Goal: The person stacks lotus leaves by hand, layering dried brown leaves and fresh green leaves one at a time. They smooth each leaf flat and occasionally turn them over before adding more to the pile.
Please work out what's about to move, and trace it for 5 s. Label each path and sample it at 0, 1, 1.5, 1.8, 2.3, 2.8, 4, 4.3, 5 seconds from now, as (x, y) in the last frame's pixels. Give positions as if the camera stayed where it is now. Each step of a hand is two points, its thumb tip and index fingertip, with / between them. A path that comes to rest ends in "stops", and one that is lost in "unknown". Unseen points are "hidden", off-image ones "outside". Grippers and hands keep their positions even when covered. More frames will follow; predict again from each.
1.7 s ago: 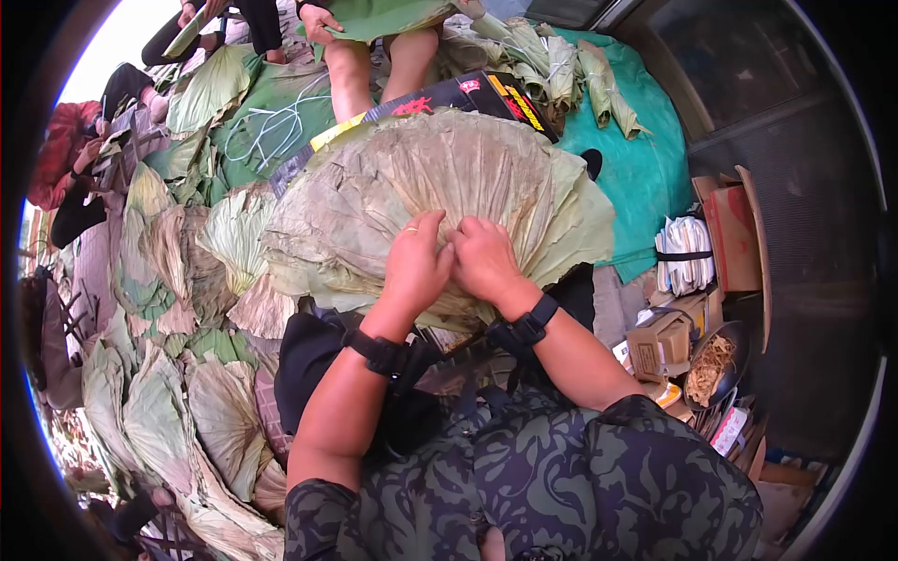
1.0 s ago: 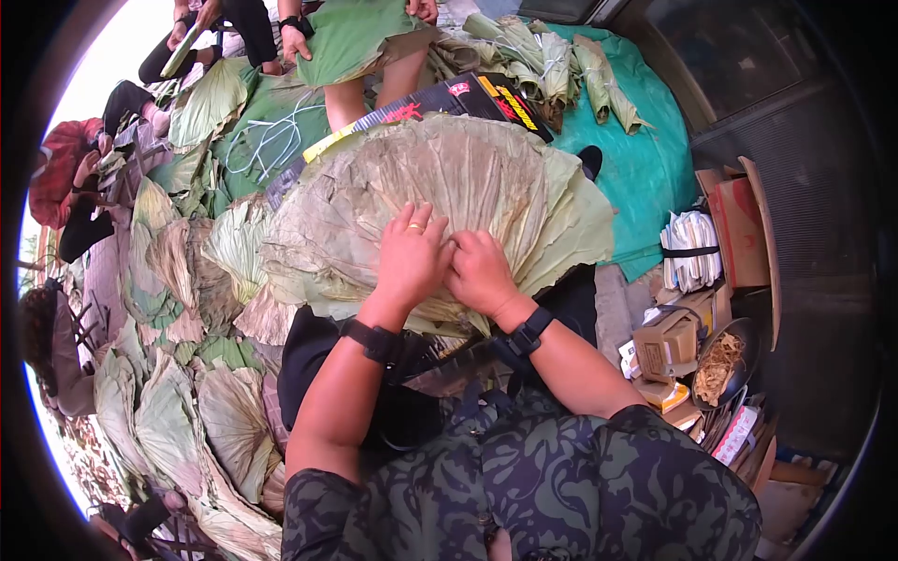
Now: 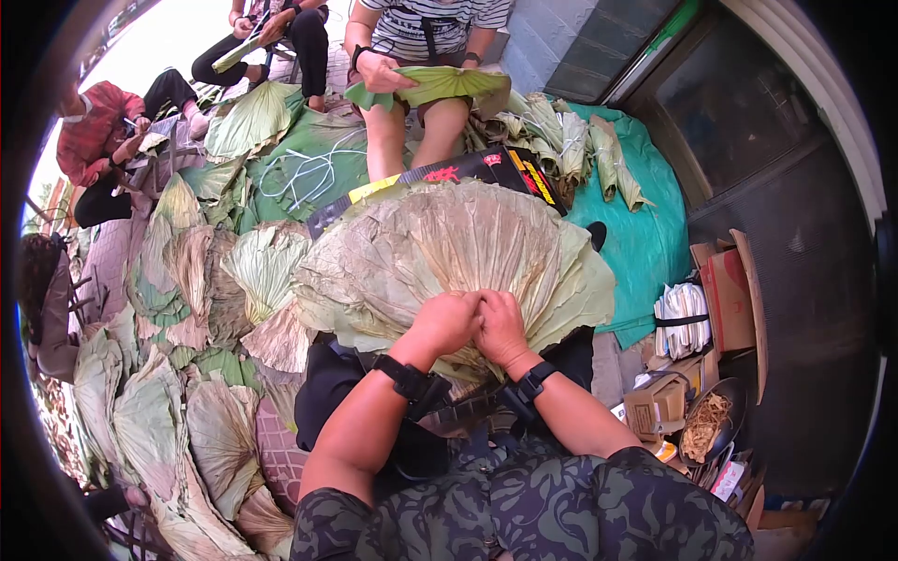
large green lotus leaf with brown patch: (432, 86) (486, 194) (498, 209) (504, 192) (605, 176) (490, 239) (472, 261) stops
left hand: (478, 319)/(477, 297) (440, 255)/(420, 252) (461, 259)/(452, 242) (504, 296)/(515, 277) (546, 372)/(545, 352) (425, 267)/(414, 249) (382, 326)/(374, 321) (381, 319)/(381, 322) (414, 336)/(410, 342)
right hand: (473, 317)/(472, 302) (464, 249)/(469, 232) (487, 249)/(495, 230) (472, 205)/(502, 180) (658, 165)/(648, 146) (539, 292)/(542, 288) (478, 341)/(482, 305) stops

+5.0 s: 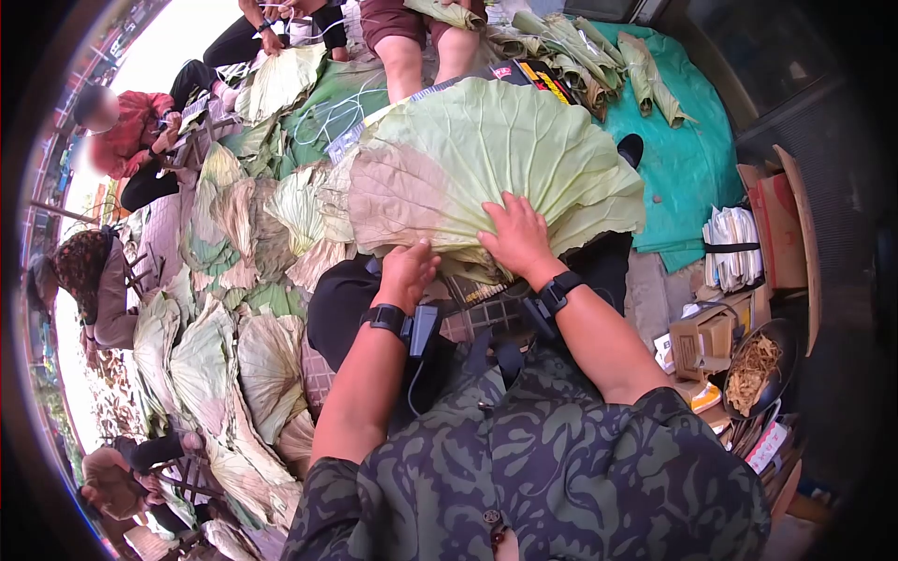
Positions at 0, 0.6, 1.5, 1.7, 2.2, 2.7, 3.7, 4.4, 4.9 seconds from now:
dried brown lotus leaf: hidden hidden hidden hidden hidden (392, 20) (392, 20) (423, 22) (477, 15)
left hand: (425, 239)/(423, 246) (442, 269)/(441, 274) (483, 213)/(482, 211) (493, 197)/(492, 194) (486, 207)/(484, 196) (480, 233)/(484, 215) (483, 228)/(481, 207) (476, 219)/(474, 197) (493, 214)/(488, 193)

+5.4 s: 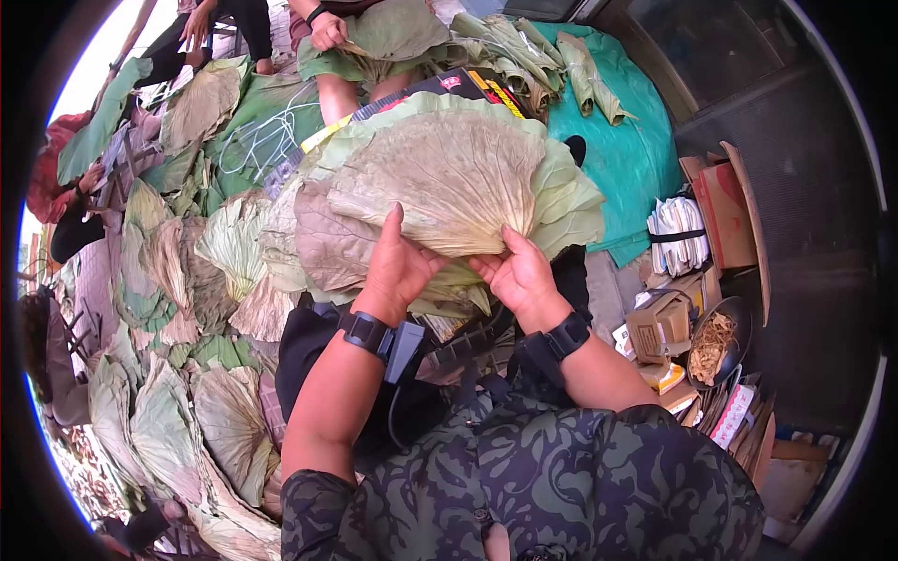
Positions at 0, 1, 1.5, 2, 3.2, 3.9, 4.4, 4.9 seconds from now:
dried olive-brown lotus leaf: (393, 28) (393, 28) (393, 28) (393, 28) (443, 95) (419, 136) (438, 186) (425, 182)
left hand: (402, 204)/(430, 207) (347, 227)/(308, 221) (444, 268)/(425, 221) (447, 270)/(435, 223) (444, 261)/(432, 224) (398, 198)/(411, 189) (374, 224)/(367, 222) (345, 219)/(341, 218)
right hand: (509, 225)/(496, 222) (514, 220)/(546, 204) (462, 243)/(472, 206) (476, 215)/(486, 183) (396, 112)/(391, 106) (505, 223)/(505, 219) (489, 252)/(496, 264) (437, 258)/(436, 220)

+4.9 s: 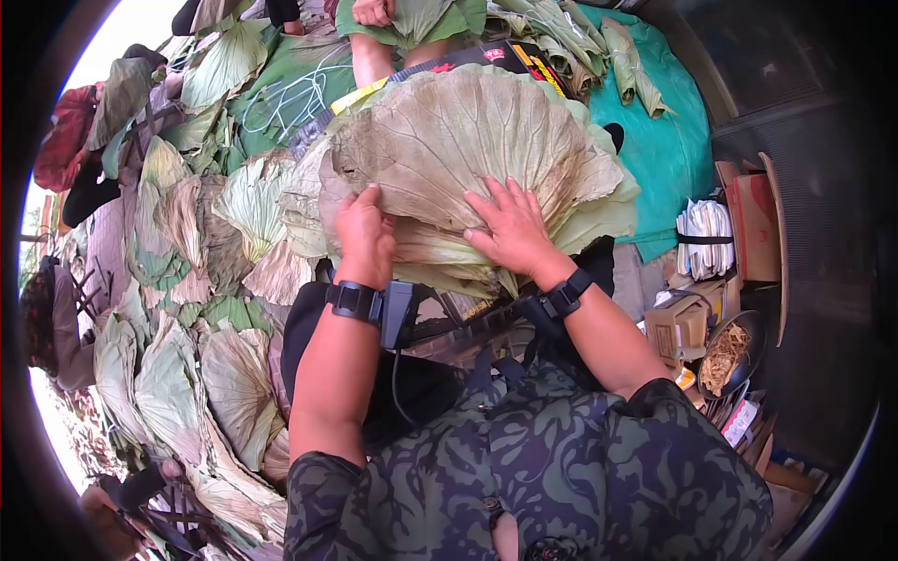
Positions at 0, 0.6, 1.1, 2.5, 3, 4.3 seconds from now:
dried olive-brown lotus leaf: (463, 154) (459, 158) (496, 161) (430, 155) (430, 155) hidden
wrinkled gray-green and tan lotus leaf: (418, 17) (418, 17) (418, 17) (436, 46) (447, 168) (468, 165)
left hand: (374, 185)/(368, 184) (349, 201)/(325, 205) (417, 195)/(395, 157) (436, 194)/(422, 172) (427, 175)/(452, 180) (432, 189)/(424, 190)
right hand: (468, 235)/(470, 195) (471, 238)/(472, 195) (466, 236)/(470, 194) (440, 64)/(439, 49) (491, 245)/(465, 210) (524, 174)/(536, 157)

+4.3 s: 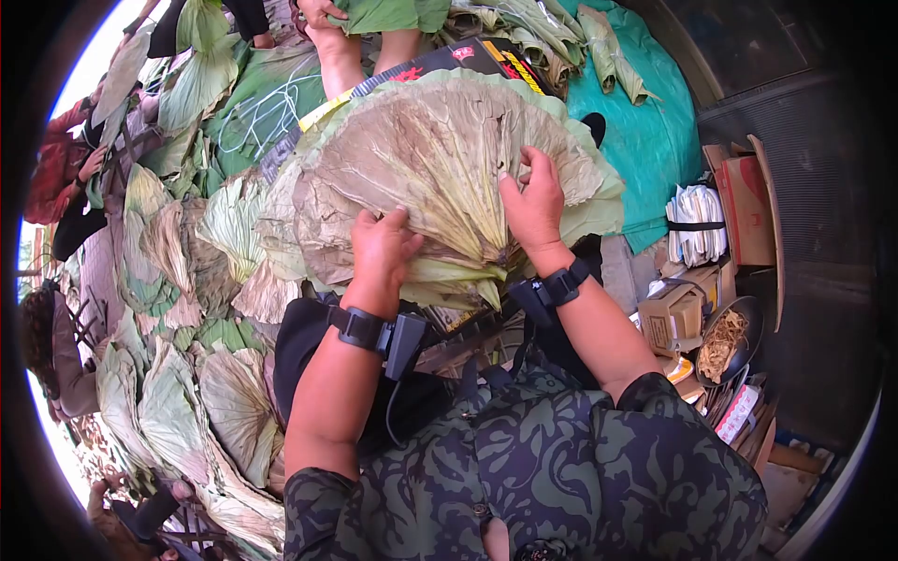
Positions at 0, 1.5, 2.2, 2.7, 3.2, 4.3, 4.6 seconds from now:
green lotus leaf with small holes: (393, 11) (393, 11) (393, 11) (393, 11) (398, 69) (517, 244) (517, 244)
left hand: (402, 204)/(394, 205) (442, 253)/(429, 212) (426, 252)/(402, 208) (365, 92)/(317, 107) (387, 23)/(379, 14) (391, 258)/(411, 229) (393, 257)/(417, 223)
right hand: (497, 179)/(510, 160) (450, 220)/(451, 182) (476, 246)/(478, 213) (481, 253)/(483, 219) (484, 258)/(487, 220) (580, 308)/(568, 281) (561, 330)/(550, 291)

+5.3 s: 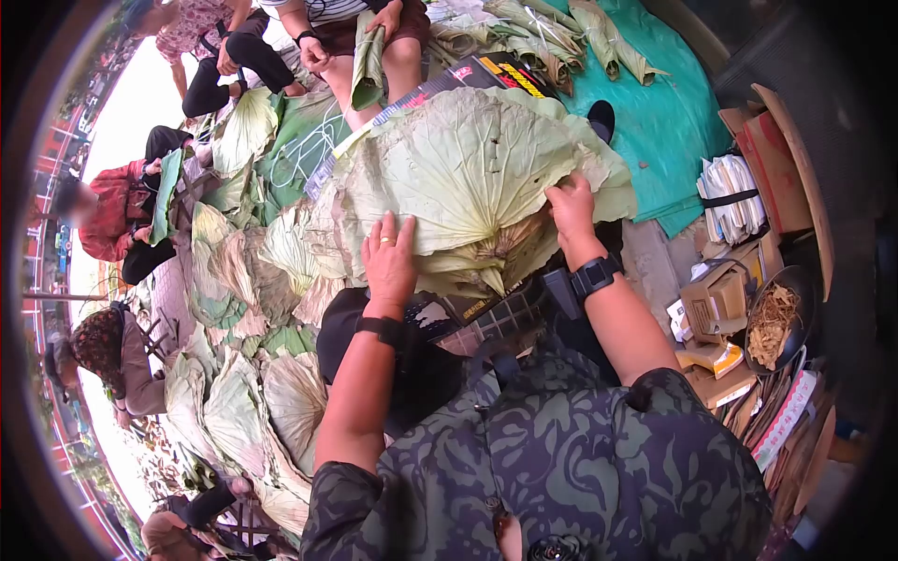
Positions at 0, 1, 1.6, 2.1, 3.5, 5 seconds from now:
left hand: (402, 247)/(412, 219) (439, 291)/(430, 289) (463, 312)/(470, 316) (442, 303)/(450, 304) (458, 307)/(460, 301) (462, 237)/(460, 219)
right hand: (542, 184)/(562, 171) (456, 243)/(458, 203) (457, 242)/(457, 205) (457, 241)/(462, 203) (469, 266)/(464, 219) (412, 93)/(425, 113)

